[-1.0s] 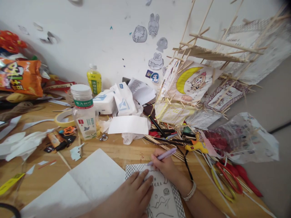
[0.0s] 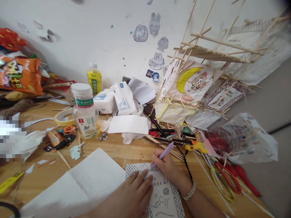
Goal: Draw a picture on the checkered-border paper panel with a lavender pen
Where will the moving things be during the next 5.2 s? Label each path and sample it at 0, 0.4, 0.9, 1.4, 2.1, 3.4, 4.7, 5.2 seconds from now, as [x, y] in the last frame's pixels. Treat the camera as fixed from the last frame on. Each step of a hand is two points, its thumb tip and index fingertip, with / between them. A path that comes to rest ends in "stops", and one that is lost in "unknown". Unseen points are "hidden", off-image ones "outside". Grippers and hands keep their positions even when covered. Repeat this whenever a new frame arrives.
left hand: [151, 214]/[153, 188] [145, 211]/[152, 189] [143, 212]/[152, 189] [144, 211]/[153, 189] [144, 212]/[152, 188] [141, 213]/[152, 189] [142, 217]/[153, 182] [143, 217]/[153, 183]

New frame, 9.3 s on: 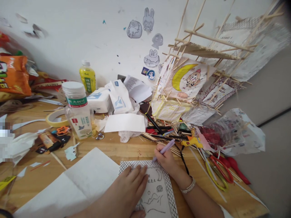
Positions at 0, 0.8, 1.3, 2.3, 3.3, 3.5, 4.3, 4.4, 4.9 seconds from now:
lavender pen: [164, 151] [167, 159] [166, 160] [164, 165] [167, 162] [168, 160] [162, 166] [163, 165] [164, 163]
checkered-border paper panel: [149, 191] [147, 188] [142, 190] stops
right hand: [154, 151]/[159, 157] [153, 153]/[157, 162] [153, 154]/[152, 156] [151, 159]/[156, 168] [153, 155]/[158, 164] [154, 153]/[159, 163] [148, 160]/[154, 169] [149, 159]/[155, 168] [151, 156]/[155, 166]

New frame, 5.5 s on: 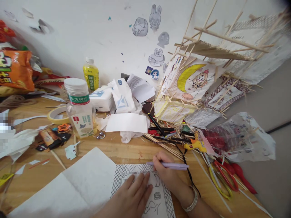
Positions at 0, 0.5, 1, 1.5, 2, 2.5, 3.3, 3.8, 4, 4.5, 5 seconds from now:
lavender pen: [168, 165] [164, 170] [163, 172] [165, 168] [166, 169] [168, 166] [161, 172] [161, 172] [161, 172] [163, 170] [163, 170]
left hand: [143, 216]/[153, 188] outside/[153, 188] outside/[153, 188] outside/[153, 189] outside/[153, 190] outside/[153, 189] outside/[153, 189] outside/[153, 190] outside/[153, 190] outside/[153, 190] outside/[153, 189]
right hand: [154, 157]/[158, 167] [150, 163]/[155, 174] [149, 164]/[155, 174] [152, 160]/[157, 171] [152, 160]/[157, 171] [154, 158]/[158, 168] [147, 165]/[153, 175] [146, 165]/[153, 176] [146, 165]/[153, 176] [148, 163]/[154, 173] [149, 161]/[154, 171]

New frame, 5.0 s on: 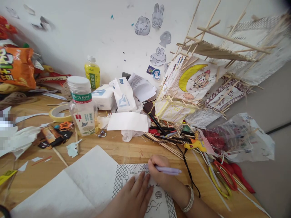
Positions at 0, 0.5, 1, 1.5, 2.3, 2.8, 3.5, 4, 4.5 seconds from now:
lavender pen: [164, 169] [165, 161] [160, 158] [159, 159] [160, 158] [160, 158] [161, 157] [161, 157] [174, 149]
checkered-border paper panel: [145, 195] [147, 196] [147, 195] [147, 195] [147, 196] [147, 196] [147, 196] [147, 196] [151, 191]
left hand: [149, 216]/[153, 187] [149, 212]/[156, 196] [139, 205]/[154, 191] [139, 206]/[154, 191] [140, 210]/[154, 192] [141, 216]/[154, 192] outside/[154, 192] [139, 216]/[154, 192] [137, 189]/[146, 170]
right hand: [150, 160]/[155, 170] [150, 157]/[150, 162] [147, 156]/[151, 167] [146, 157]/[151, 167] [147, 157]/[151, 167] [147, 158]/[152, 167] [148, 158]/[153, 167] [149, 157]/[153, 167] [162, 142]/[161, 147]

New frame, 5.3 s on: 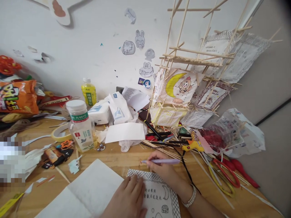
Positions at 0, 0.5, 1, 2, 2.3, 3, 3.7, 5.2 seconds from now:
checkered-border paper panel: [151, 199] [151, 202] [151, 204] [151, 205] [151, 206] [151, 206] [152, 207] [152, 208]
left hand: [144, 207]/[145, 188] [143, 210]/[146, 188] [145, 208]/[146, 188] [144, 209]/[146, 187] [141, 209]/[146, 187] [143, 209]/[146, 188] [142, 213]/[148, 188] [147, 214]/[147, 190]
right hand: [147, 162]/[149, 163] [147, 163]/[152, 171] stops

